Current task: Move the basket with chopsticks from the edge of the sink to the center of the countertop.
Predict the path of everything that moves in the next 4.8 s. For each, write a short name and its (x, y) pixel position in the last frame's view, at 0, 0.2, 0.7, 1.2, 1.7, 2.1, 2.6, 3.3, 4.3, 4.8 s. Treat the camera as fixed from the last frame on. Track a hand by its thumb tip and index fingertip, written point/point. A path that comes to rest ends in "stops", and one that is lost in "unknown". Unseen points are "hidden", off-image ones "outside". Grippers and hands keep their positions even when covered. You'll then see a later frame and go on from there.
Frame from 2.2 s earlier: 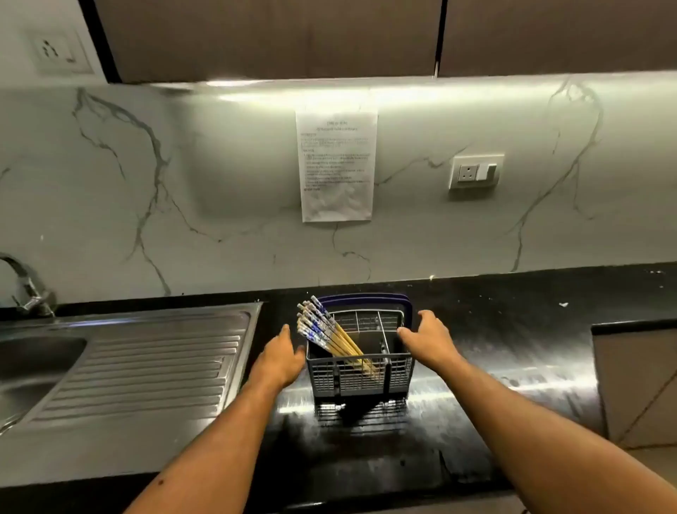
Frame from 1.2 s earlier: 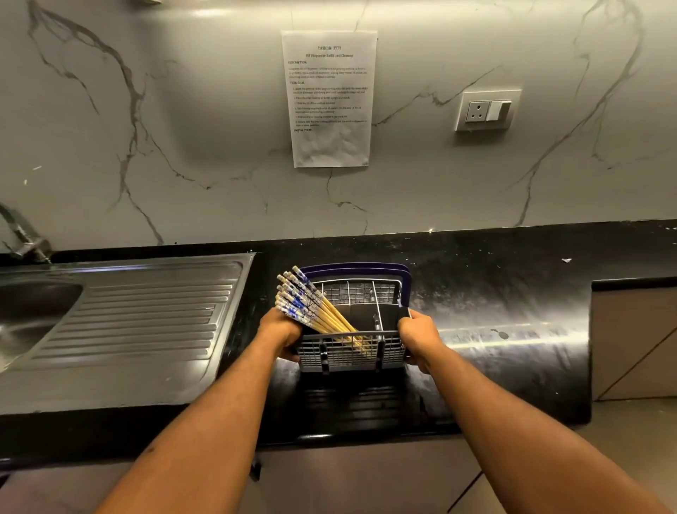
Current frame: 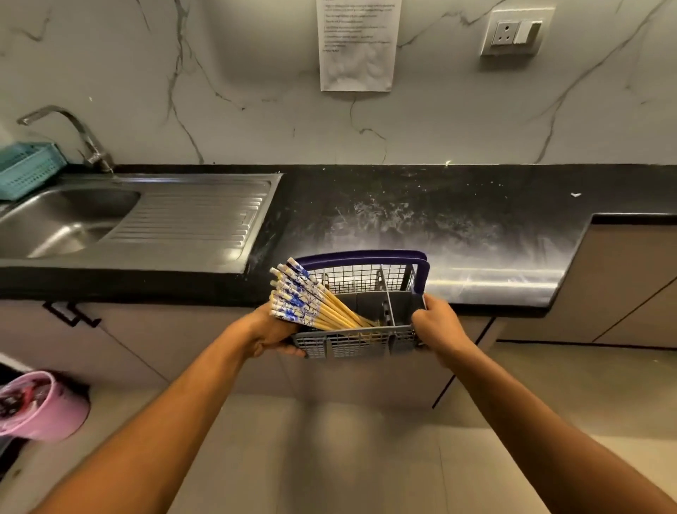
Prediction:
grey cutlery basket with purple handle: (360, 312) (345, 359) outside outside hidden hidden hidden hidden hidden hidden
left hand: (316, 318)/(322, 321) (295, 375)/(301, 372) outside outside unknown
right hand: (416, 323)/(401, 300) (407, 367)/(391, 341) outside outside unknown

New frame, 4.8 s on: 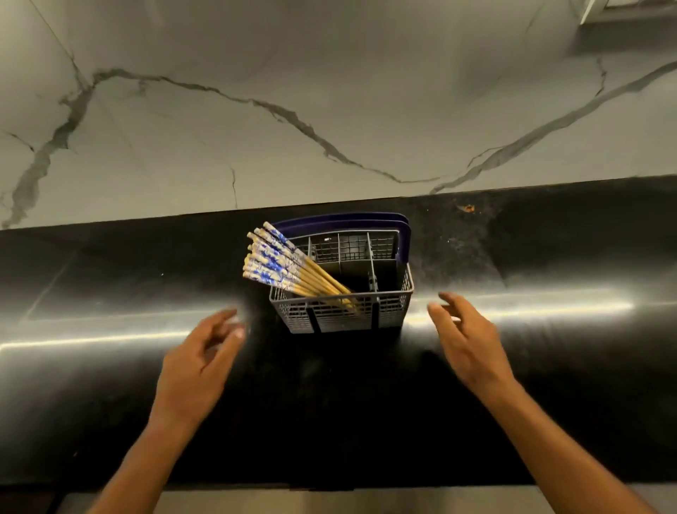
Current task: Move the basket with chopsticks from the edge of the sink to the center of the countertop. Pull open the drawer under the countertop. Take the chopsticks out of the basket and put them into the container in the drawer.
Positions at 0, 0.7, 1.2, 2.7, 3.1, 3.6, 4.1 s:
drawer with black handle: hidden (288, 496) outside outside outside stops
pair of blue-patterned wooden chopsticks: hidden hidden hidden hidden hidden (270, 288) (112, 161)
left hand: (242, 332)/(241, 313) (302, 501)/(308, 470) outside outside (247, 354)/(252, 350) (262, 259)/(270, 274) (54, 32)/(82, 56)
right hand: (432, 306)/(438, 293) outside outside outside (374, 389)/(369, 372) (315, 299)/(315, 289) (318, 226)/(317, 209)

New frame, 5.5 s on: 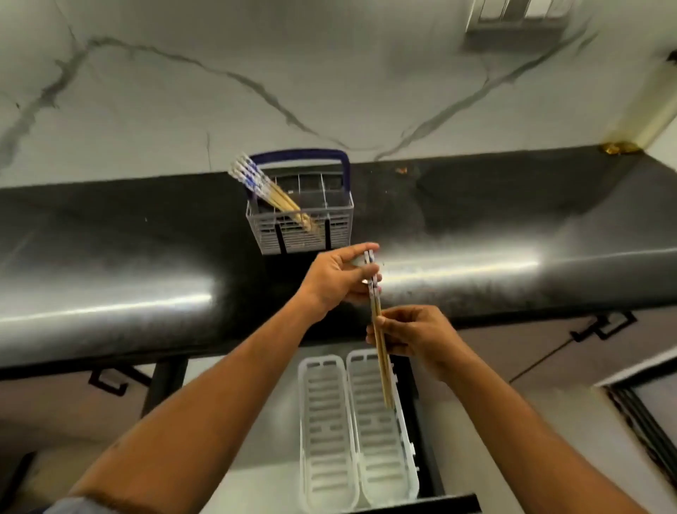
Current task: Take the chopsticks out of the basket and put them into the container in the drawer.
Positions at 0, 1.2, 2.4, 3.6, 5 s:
pair of blue-patterned wooden chopsticks: (379, 326) (360, 425) (342, 381) stops
pair of blue-patterned wooden chopsticks: hidden hidden hidden (237, 168) (285, 85)
left hand: (373, 278)/(374, 257) (289, 344)/(297, 344) (243, 195)/(248, 202) (200, 136)/(204, 141) (292, 9)/outside
right hand: (378, 326)/(371, 327) (369, 416)/(364, 417) (362, 312)/(356, 314) (327, 242)/(320, 240) (309, 109)/(294, 114)

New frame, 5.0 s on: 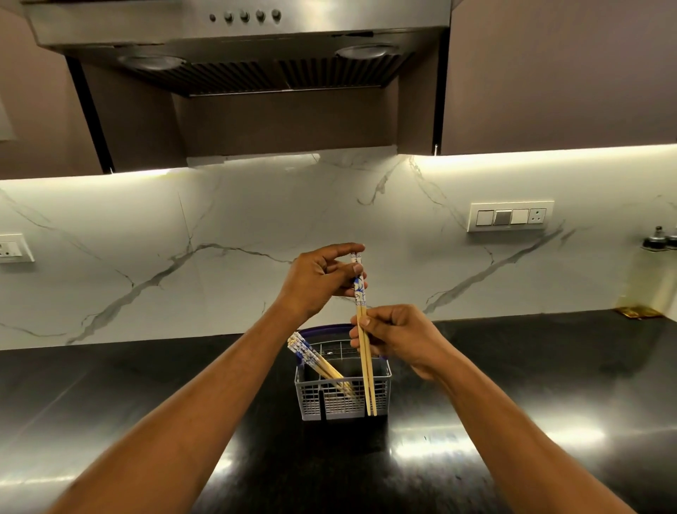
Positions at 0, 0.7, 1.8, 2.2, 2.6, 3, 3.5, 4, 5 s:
pair of blue-patterned wooden chopsticks: (364, 335) outside outside outside outside outside outside hidden hidden
pair of blue-patterned wooden chopsticks: hidden hidden hidden hidden hidden hidden hidden (318, 361) (295, 312)
left hand: (356, 267)/(362, 248) (395, 449)/(398, 428) outside outside outside outside (291, 445)/(299, 437) (298, 340)/(299, 346) (281, 269)/(280, 264)
right hand: (364, 320)/(353, 322) (403, 513)/(395, 512) outside outside outside outside (397, 452)/(395, 461) (379, 411)/(376, 416) (352, 366)/(349, 361)

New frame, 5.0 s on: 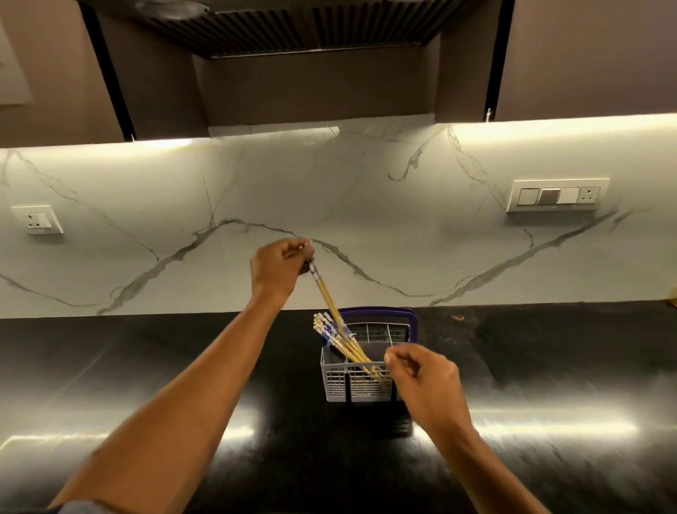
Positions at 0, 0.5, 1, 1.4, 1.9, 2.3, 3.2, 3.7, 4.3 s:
pair of blue-patterned wooden chopsticks: (326, 294) (411, 264) (466, 388) outside outside outside outside outside outside
left hand: (311, 247)/(310, 241) (389, 184)/(393, 177) (441, 298)/(444, 279) (449, 453)/(445, 439) outside outside outside outside (337, 383)/(335, 377)
right hand: (389, 354)/(385, 348) (403, 282)/(400, 272) (450, 389)/(444, 390) outside outside outside outside outside (380, 390)/(378, 389)

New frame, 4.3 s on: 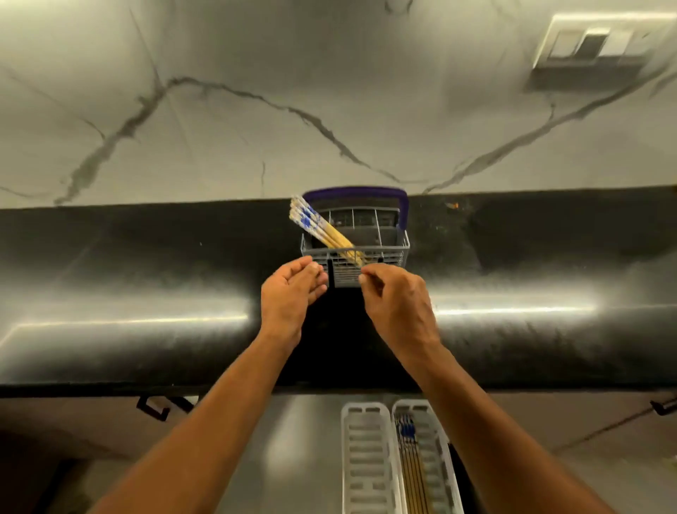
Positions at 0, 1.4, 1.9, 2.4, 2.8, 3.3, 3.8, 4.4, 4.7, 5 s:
pair of blue-patterned wooden chopsticks: hidden (315, 119) (395, 143) (446, 328) (444, 418) (440, 481) (428, 501) (427, 497) (425, 498) hidden
left hand: (316, 268)/(315, 262) (286, 35)/(292, 38) (381, 55)/(383, 56) (441, 265)/(440, 262) (438, 353)/(438, 349) (429, 416)/(432, 414) (388, 441)/(385, 445) (369, 452)/(368, 441) (366, 438)/(365, 426) (335, 345)/(337, 340)
right hand: (363, 273)/(361, 272) (334, 157)/(330, 145) (402, 177)/(395, 182) (448, 345)/(443, 351) (447, 431)/(440, 432) (438, 488)/(435, 499) (439, 489)/(432, 489) (428, 490)/(427, 491) (421, 495)/(421, 496) (408, 460)/(408, 467)

